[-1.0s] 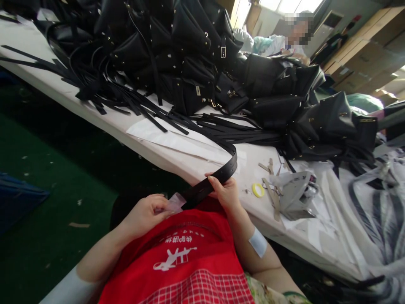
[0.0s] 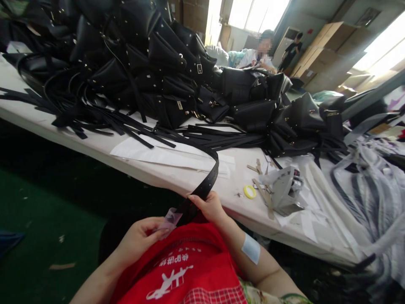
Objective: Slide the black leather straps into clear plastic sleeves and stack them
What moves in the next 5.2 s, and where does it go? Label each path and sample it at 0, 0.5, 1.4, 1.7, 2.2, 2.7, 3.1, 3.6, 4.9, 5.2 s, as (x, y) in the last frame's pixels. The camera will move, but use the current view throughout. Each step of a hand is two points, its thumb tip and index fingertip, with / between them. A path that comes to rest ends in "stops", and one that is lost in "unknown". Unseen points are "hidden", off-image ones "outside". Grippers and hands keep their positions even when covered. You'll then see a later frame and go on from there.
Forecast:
black leather strap: (209, 177) (200, 170) (209, 169) (209, 170) (208, 170) (209, 171) (211, 171) (207, 163) (210, 174) (205, 170)
black leather strap: (213, 180) (205, 174) (223, 181) (223, 182) (222, 182) (220, 179) (217, 171) (212, 167) (219, 177) (217, 174)
clear plastic sleeve: (170, 220) (168, 221) (168, 228) (168, 229) (168, 229) (168, 225) (170, 219) (170, 229) (171, 227) (170, 231)
left hand: (170, 230)/(173, 226) (170, 217)/(170, 213) (176, 220)/(177, 223) (175, 222)/(177, 223) (175, 225)/(175, 227) (177, 221)/(178, 219) (178, 218)/(177, 219) (179, 215)/(179, 225) (184, 220)/(174, 230) (186, 214)/(182, 224)
right hand: (189, 197)/(187, 199) (179, 205)/(176, 207) (198, 194)/(193, 195) (198, 197)/(193, 197) (197, 196)/(192, 196) (189, 204)/(184, 205) (193, 198)/(189, 203) (184, 184)/(184, 191) (210, 180)/(207, 176) (200, 185)/(198, 184)

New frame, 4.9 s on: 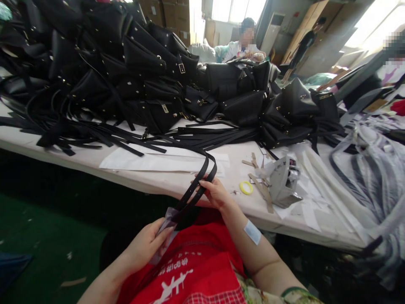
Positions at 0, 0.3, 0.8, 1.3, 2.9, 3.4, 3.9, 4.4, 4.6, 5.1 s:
black leather strap: (199, 176) (194, 173) (191, 177) (193, 182) (201, 189) (195, 166) (177, 175) (161, 185) (159, 186) (154, 207)
black leather strap: (209, 178) (207, 175) (200, 179) (196, 184) (205, 189) (200, 167) (183, 176) (166, 186) (164, 188) (157, 208)
clear plastic sleeve: (163, 236) (162, 241) (160, 245) (158, 246) (164, 239) (172, 219) (153, 225) (150, 227) stops
left hand: (176, 227)/(168, 239) (178, 220)/(175, 231) (178, 213)/(180, 223) (183, 206)/(183, 216) (196, 198)/(192, 210) (194, 176)/(194, 187) (181, 181)/(182, 188) (172, 174)/(174, 184) (171, 176)/(174, 184) (168, 167)/(176, 174)
right hand: (199, 182)/(198, 178) (189, 189)/(188, 188) (193, 170)/(188, 176) (204, 143)/(200, 151) (201, 169)/(202, 179) (193, 133)/(192, 151) (213, 85)/(195, 106) (173, 130)/(158, 150) (201, 97)/(188, 122) (168, 149)/(175, 168)

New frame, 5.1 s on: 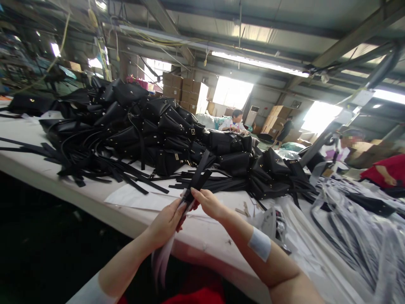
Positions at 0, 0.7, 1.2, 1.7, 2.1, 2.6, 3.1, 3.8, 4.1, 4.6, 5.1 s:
black leather strap: (170, 236) (165, 246) (165, 243) (170, 234) (174, 247) (181, 235) (172, 241) (168, 233) (165, 241) (162, 245) (149, 252)
black leather strap: (172, 238) (169, 243) (170, 232) (174, 230) (180, 246) (186, 238) (191, 235) (203, 218) (200, 228) (193, 228) (188, 224)
clear plastic sleeve: (161, 255) (160, 258) (160, 255) (162, 252) (169, 266) (175, 260) (172, 248) (154, 262) (158, 261) (162, 251) (146, 266)
clear plastic sleeve: (166, 258) (164, 259) (169, 260) (174, 261) (178, 261) (181, 257) (186, 244) (198, 226) (196, 241) (190, 236) (183, 235)
left hand: (187, 202)/(188, 210) (185, 201)/(185, 211) (187, 210)/(185, 218) (185, 214)/(183, 217) (184, 204)/(189, 212) (193, 214)/(190, 211) (179, 200)/(182, 203) (179, 222)/(177, 229) (186, 207)/(185, 213) (180, 211)/(180, 214) (170, 209)/(169, 212)
right hand: (191, 188)/(188, 205) (187, 196)/(188, 200) (210, 185)/(208, 187) (184, 211)/(188, 213) (196, 203)/(192, 209) (191, 203)/(187, 209) (213, 185)/(209, 188) (219, 165)/(212, 165) (196, 177)/(193, 180) (186, 182)/(184, 184) (188, 161)/(184, 164)

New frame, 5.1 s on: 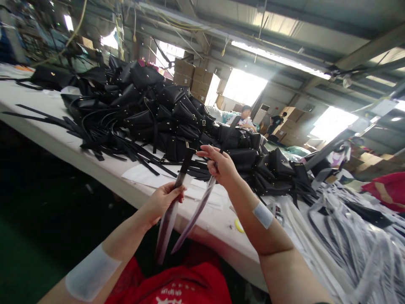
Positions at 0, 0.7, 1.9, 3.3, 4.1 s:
black leather strap: (168, 220) (175, 245) (151, 211) (114, 206) (143, 204)
black leather strap: (203, 201) (203, 176) (186, 187) (194, 205) (197, 201)
clear plastic sleeve: (166, 230) (176, 251) (154, 214) (117, 208) (146, 209)
clear plastic sleeve: (199, 209) (202, 179) (186, 187) (206, 210) (201, 204)
left hand: (187, 187)/(184, 191) (178, 199)/(183, 198) (138, 180)/(149, 175) (88, 177)/(101, 166) (131, 173)/(141, 168)
right hand: (208, 147)/(203, 150) (234, 105)/(210, 105) (231, 187)/(218, 184) (256, 197)/(254, 203) (166, 208)/(166, 190)

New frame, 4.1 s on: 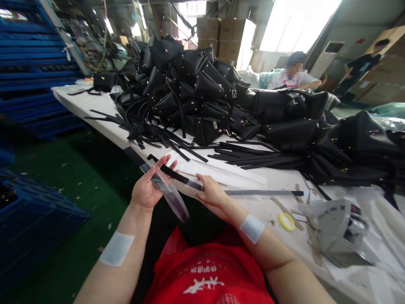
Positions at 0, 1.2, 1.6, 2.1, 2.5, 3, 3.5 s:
black leather strap: (171, 194) (183, 207) (179, 215) (154, 223) (154, 224) (155, 215) (171, 218)
black leather strap: (228, 192) (238, 219) (233, 223) (222, 230) (218, 233) (223, 223) (228, 224)
clear plastic sleeve: (174, 199) (185, 212) (181, 220) (154, 223) (154, 224) (164, 214) (171, 218)
clear plastic sleeve: (234, 193) (245, 217) (240, 221) (228, 229) (224, 232) (228, 224) (234, 224)
left hand: (156, 164)/(164, 158) (166, 167)/(178, 163) (172, 173)/(182, 172) (115, 183)/(131, 180) (88, 183)/(118, 177) (40, 171)/(88, 158) (132, 182)/(138, 192)
right hand: (197, 194)/(195, 176) (201, 186)/(184, 192) (192, 193)/(186, 206) (167, 242)/(163, 235) (171, 239)/(173, 236) (190, 233)/(192, 227) (191, 228)/(185, 228)

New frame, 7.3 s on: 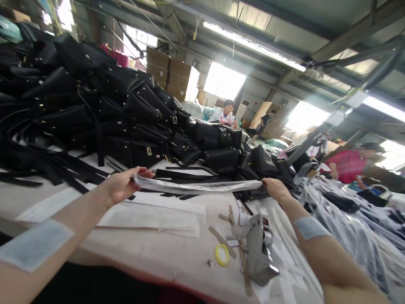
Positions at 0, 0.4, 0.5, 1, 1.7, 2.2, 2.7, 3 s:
black leather strap: (199, 187) (248, 210) (246, 210) (250, 215) stops
black leather strap: (202, 184) (247, 207) (245, 207) (250, 211) stops
clear plastic sleeve: (199, 187) (245, 210) (243, 210) (246, 214) stops
clear plastic sleeve: (202, 184) (244, 206) (242, 206) (246, 209) stops
clear plastic sleeve: hidden hidden (125, 218) (125, 218) outside outside outside outside
black leather strap: hidden hidden hidden (103, 183) (103, 183) (103, 183) (84, 178) (99, 206)
left hand: (139, 170)/(146, 170) (195, 193)/(191, 191) (187, 204)/(187, 202) (187, 227)/(188, 231) outside outside outside outside
right hand: (264, 184)/(262, 183) (288, 195)/(289, 191) (280, 199)/(281, 192) (233, 258)/(227, 253) outside (106, 232)/(108, 228) (105, 199)/(109, 197) (114, 237)/(117, 236)

